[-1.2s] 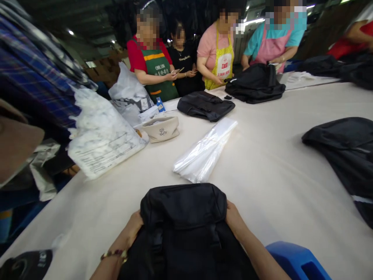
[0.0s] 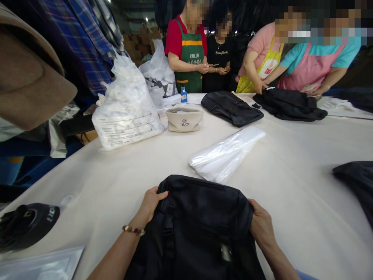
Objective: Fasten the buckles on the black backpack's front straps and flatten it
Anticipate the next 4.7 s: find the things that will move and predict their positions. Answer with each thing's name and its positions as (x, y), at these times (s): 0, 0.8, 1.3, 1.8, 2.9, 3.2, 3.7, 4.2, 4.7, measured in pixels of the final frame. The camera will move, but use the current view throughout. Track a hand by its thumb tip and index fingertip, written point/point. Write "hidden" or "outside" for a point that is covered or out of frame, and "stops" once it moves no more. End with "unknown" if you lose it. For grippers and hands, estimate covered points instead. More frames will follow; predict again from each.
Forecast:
black backpack: (197, 241) (198, 236) (195, 231) (192, 240) outside outside outside outside outside
left hand: (170, 190)/(168, 188) (171, 183)/(168, 186) (195, 188)/(194, 176) (195, 192)/(193, 178) (187, 254)/(188, 222) outside/(162, 248) outside outside outside
right hand: (245, 209)/(239, 203) (192, 204)/(194, 186) (199, 199)/(198, 185) (210, 201)/(215, 186) (211, 232)/(212, 210) outside/(236, 268) outside outside outside

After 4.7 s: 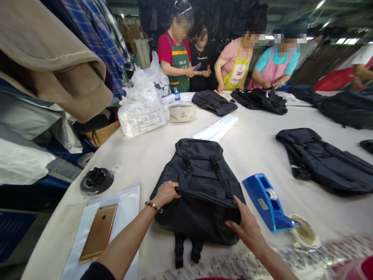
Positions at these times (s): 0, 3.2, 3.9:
black backpack: (199, 189) (175, 183) (160, 192)
left hand: (179, 197)/(178, 196) (148, 181)/(150, 179) (161, 219)/(166, 225)
right hand: (230, 219)/(232, 199) (184, 198)/(182, 194) (161, 149)/(159, 149)

